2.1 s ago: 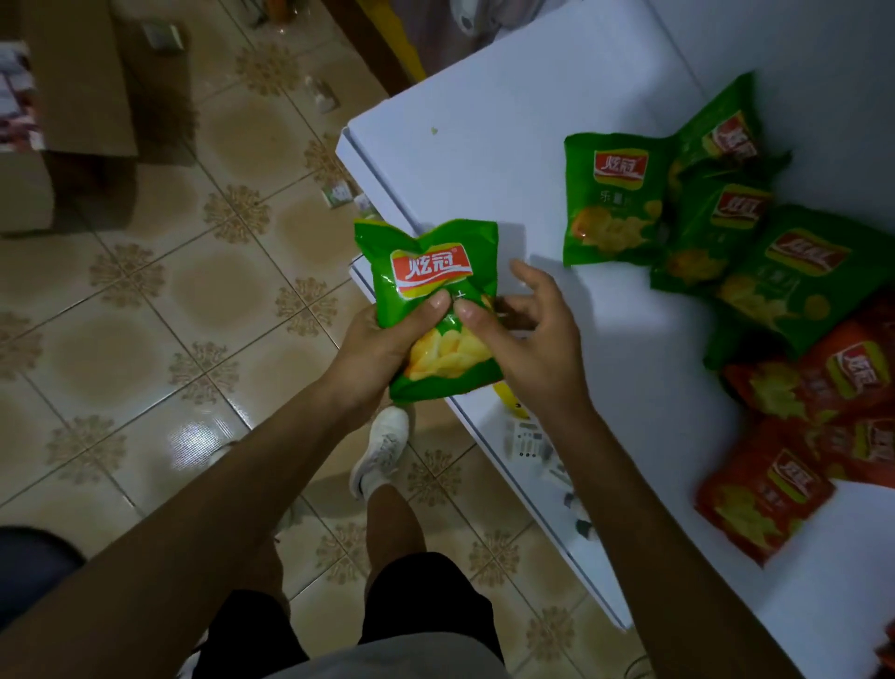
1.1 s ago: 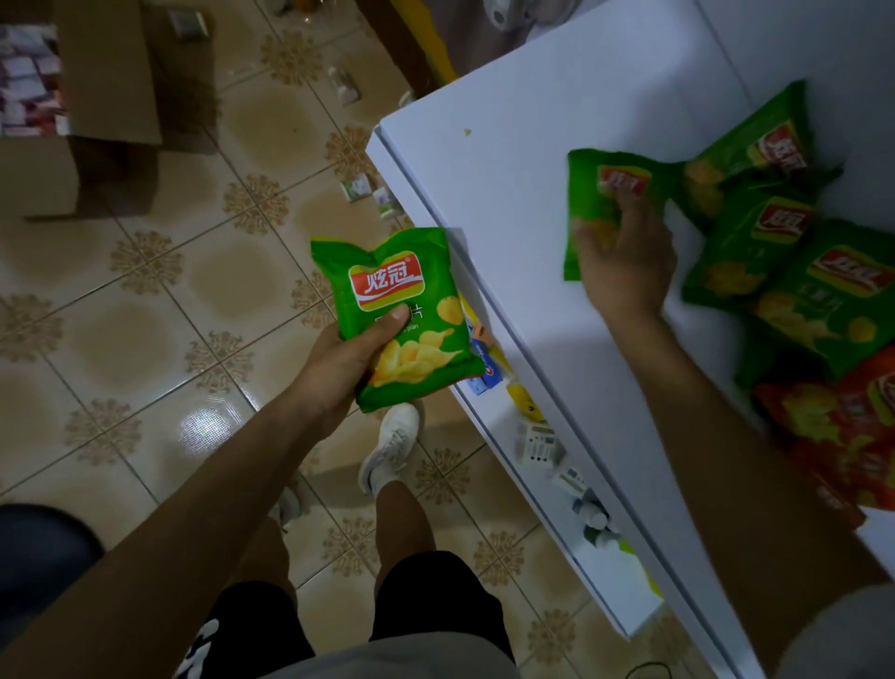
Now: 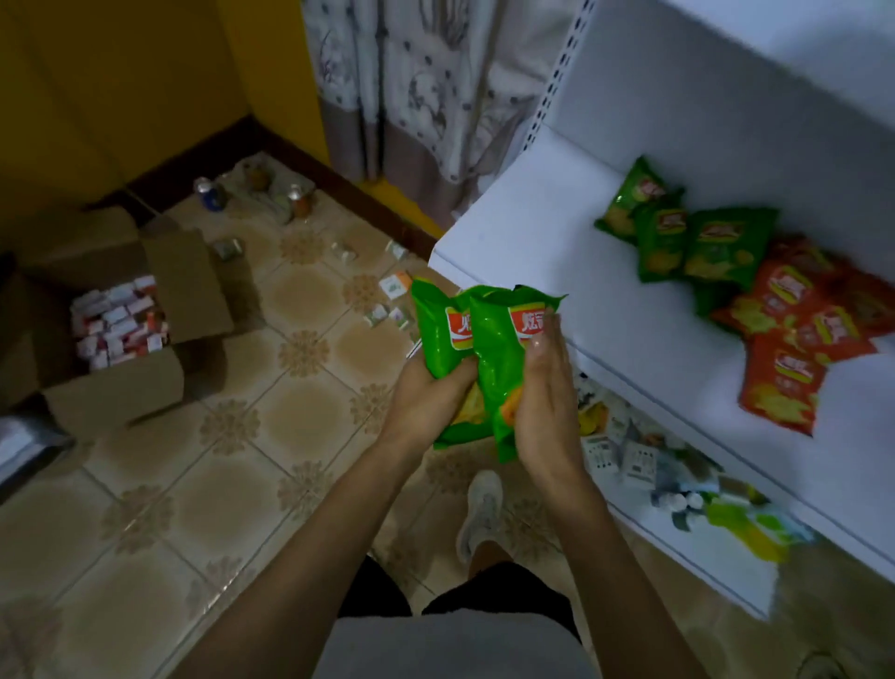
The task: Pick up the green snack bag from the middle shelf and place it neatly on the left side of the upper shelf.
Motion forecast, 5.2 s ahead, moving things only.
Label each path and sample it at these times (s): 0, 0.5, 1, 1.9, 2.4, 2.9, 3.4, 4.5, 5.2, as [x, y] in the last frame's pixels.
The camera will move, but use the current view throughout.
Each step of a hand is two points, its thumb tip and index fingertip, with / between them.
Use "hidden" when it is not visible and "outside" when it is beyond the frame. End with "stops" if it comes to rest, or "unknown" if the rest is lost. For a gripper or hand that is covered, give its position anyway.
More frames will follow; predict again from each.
green snack bag: [450, 357] [686, 360] outside outside outside outside outside outside outside
green snack bag: [509, 364] [822, 423] outside outside outside outside outside outside outside
left hand: [492, 352]/[484, 343] [773, 424]/[744, 359] outside outside outside outside outside outside [641, 428]/[621, 342]
right hand: [537, 331]/[544, 300] [862, 394]/[884, 344] outside outside outside outside outside outside [708, 418]/[716, 383]

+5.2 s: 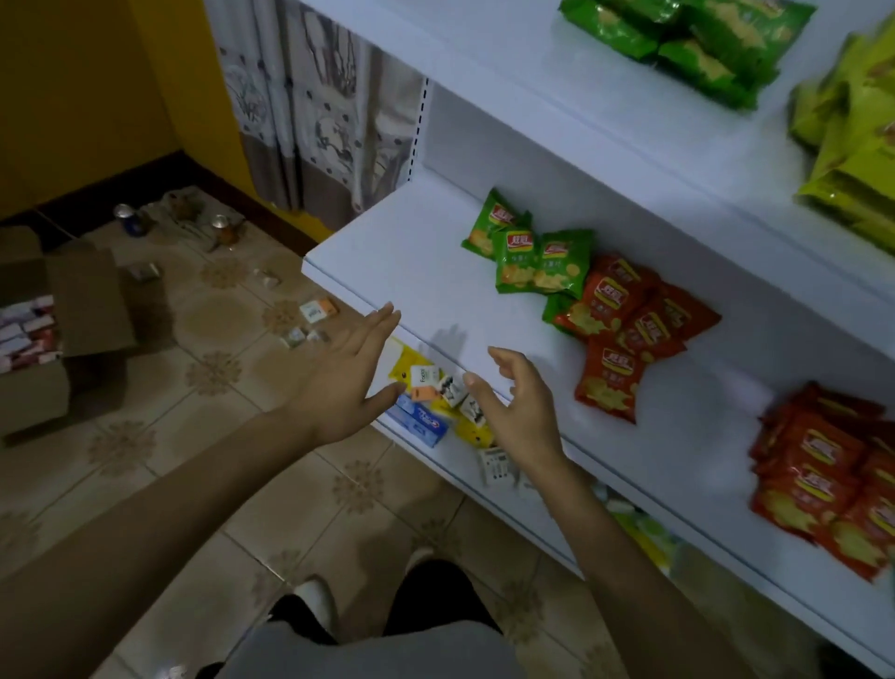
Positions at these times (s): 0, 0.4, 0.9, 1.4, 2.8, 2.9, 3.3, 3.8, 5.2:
green snack bag: [516, 260] [516, 260] [509, 246] [473, 291] [416, 368] [414, 376] [352, 403] [167, 307] outside
green snack bag: [562, 263] [562, 263] [562, 263] [562, 263] [492, 311] [473, 319] [375, 374] [267, 314] outside
left hand: [407, 378]/[395, 309] [432, 358]/[409, 304] [413, 354]/[387, 329] [442, 370]/[431, 352] [417, 366]/[415, 367] [415, 374]/[412, 374] [371, 393]/[378, 386] [217, 299]/[279, 289] outside
right hand: [469, 372]/[485, 347] [489, 326]/[501, 308] [491, 268]/[522, 238] [460, 327]/[479, 293] [484, 339]/[486, 303] [474, 344]/[471, 310] [375, 378]/[378, 346] [202, 382]/[271, 265] outside

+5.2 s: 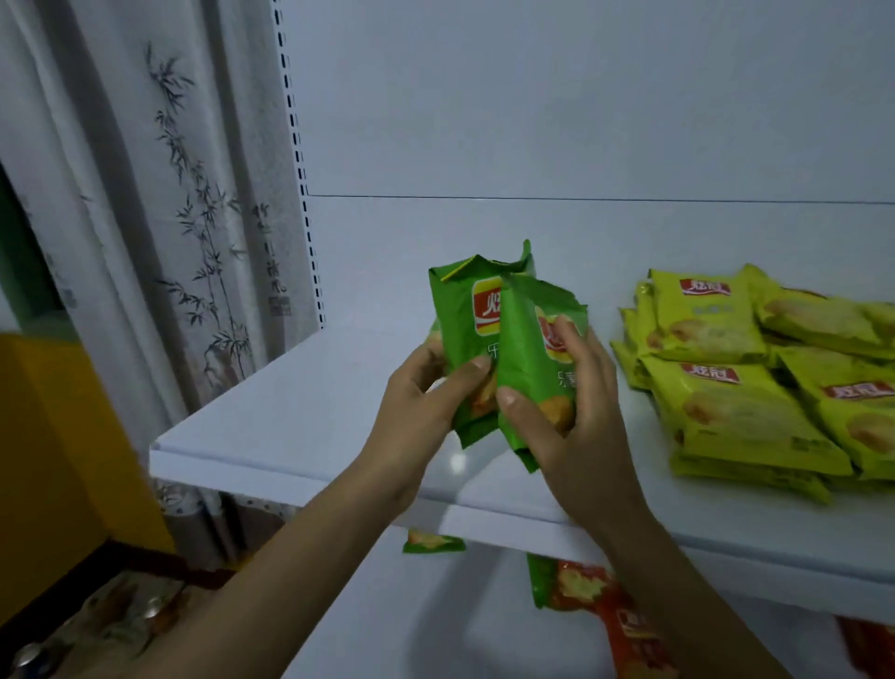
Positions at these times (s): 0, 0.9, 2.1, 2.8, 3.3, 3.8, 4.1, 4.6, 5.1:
green snack bag: [475, 343] [478, 303] stops
green snack bag: [541, 364] [558, 313] [538, 310] [564, 317] stops
green snack bag: [543, 578] [543, 578] [543, 578] [543, 578] [543, 578] [543, 578] [543, 578] [543, 578] [519, 554]
left hand: [480, 363]/[483, 352] [456, 286]/[444, 286] [472, 328]/[470, 286] [484, 407]/[486, 359] outside outside outside [440, 674]/[413, 634] [441, 674]/[425, 645]
right hand: [508, 391]/[553, 313] [524, 298]/[563, 286] [528, 290]/[539, 288] [509, 450]/[518, 405] outside outside [486, 619]/[492, 581] [511, 597]/[508, 569] [531, 561]/[529, 535]

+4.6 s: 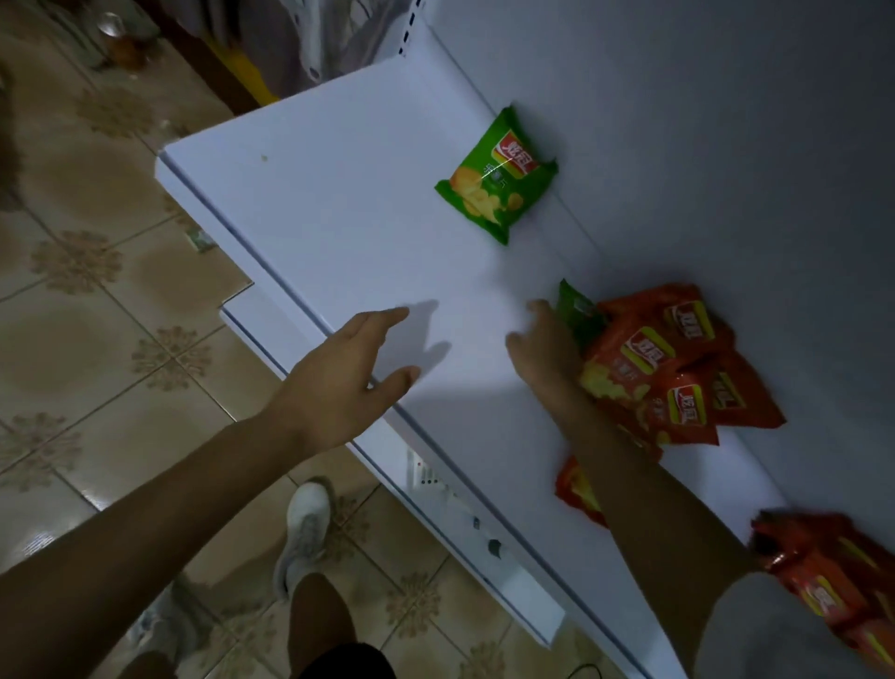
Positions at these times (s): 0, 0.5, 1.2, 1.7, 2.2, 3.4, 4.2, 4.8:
green snack bag: [579, 314] [569, 307] [349, 337] [292, 351] [217, 386] hidden hidden hidden
green snack bag: [496, 175] [496, 175] [496, 175] [464, 195] [428, 217] hidden hidden hidden
left hand: [416, 362]/[406, 296] [416, 361]/[411, 315] [342, 310]/[361, 320] [276, 328]/[299, 331] [231, 399]/[226, 367] unknown
right hand: [519, 333]/[534, 306] [572, 322]/[591, 296] [422, 320]/[414, 305] unknown

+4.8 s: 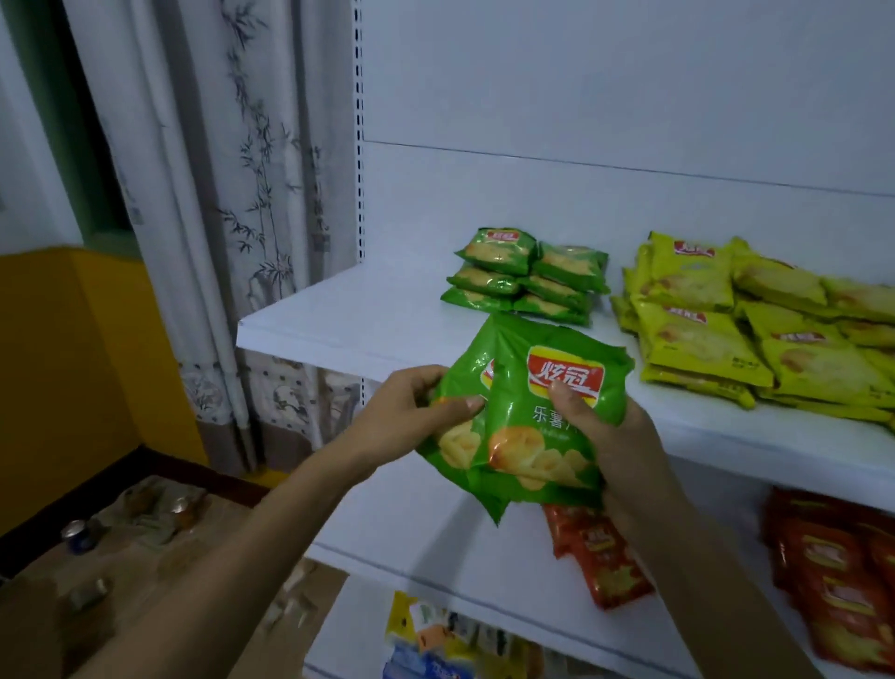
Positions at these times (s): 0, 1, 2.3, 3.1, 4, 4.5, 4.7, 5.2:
green snack bag: [461, 413] [478, 299] [467, 264] [506, 234] [506, 242] [526, 243] [522, 240] [522, 248]
green snack bag: [547, 416] [517, 315] [565, 290] [589, 200] [564, 229] [585, 234] [583, 231] [597, 237]
left hand: [484, 400]/[478, 394] [459, 286]/[462, 273] [439, 251]/[440, 241] [488, 216]/[478, 199] [494, 247]/[492, 230] [516, 256]/[512, 231] [514, 252]/[506, 216] [518, 253]/[508, 223]
right hand: [550, 389]/[548, 379] [508, 333]/[539, 302] [546, 315]/[579, 298] [600, 199]/[623, 203] [553, 227]/[569, 228] [558, 233]/[580, 232] [562, 221]/[577, 234] [514, 235]/[524, 218]

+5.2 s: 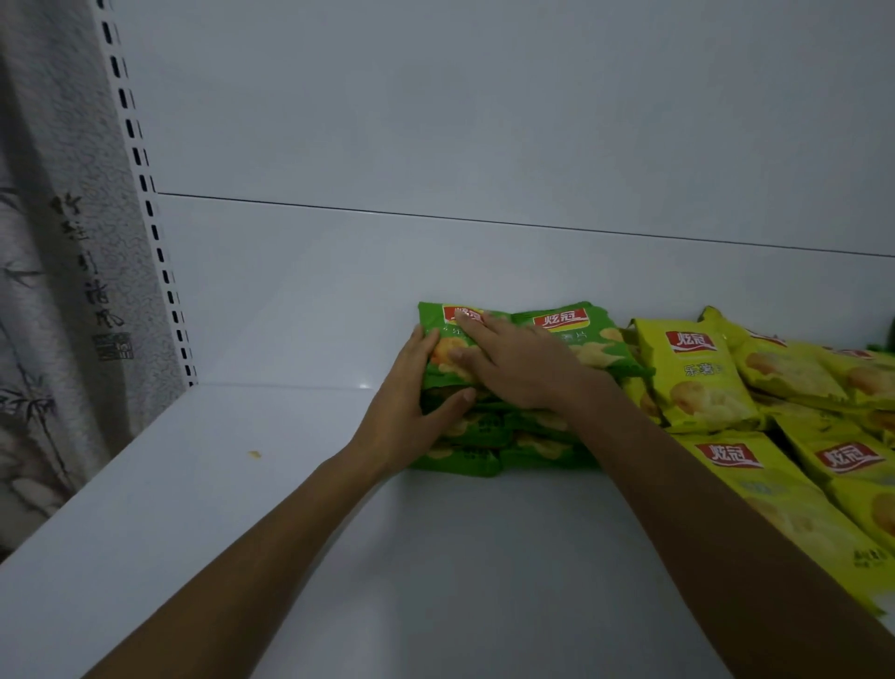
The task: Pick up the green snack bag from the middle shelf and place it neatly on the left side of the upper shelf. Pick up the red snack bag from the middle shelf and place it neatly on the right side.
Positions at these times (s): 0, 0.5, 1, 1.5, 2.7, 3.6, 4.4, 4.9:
red snack bag: outside outside outside outside outside outside [692, 590] [703, 613]
left hand: [474, 384]/[438, 324] [457, 373]/[412, 309] [537, 408]/[517, 327] [718, 638]/[690, 501] outside outside [703, 632]/[685, 576] [708, 631]/[707, 590]
right hand: [454, 347]/[458, 309] [467, 326]/[468, 297] [569, 402]/[569, 348] [769, 604]/[726, 520] outside outside/[645, 657] [703, 592]/[719, 558] [713, 607]/[719, 568]

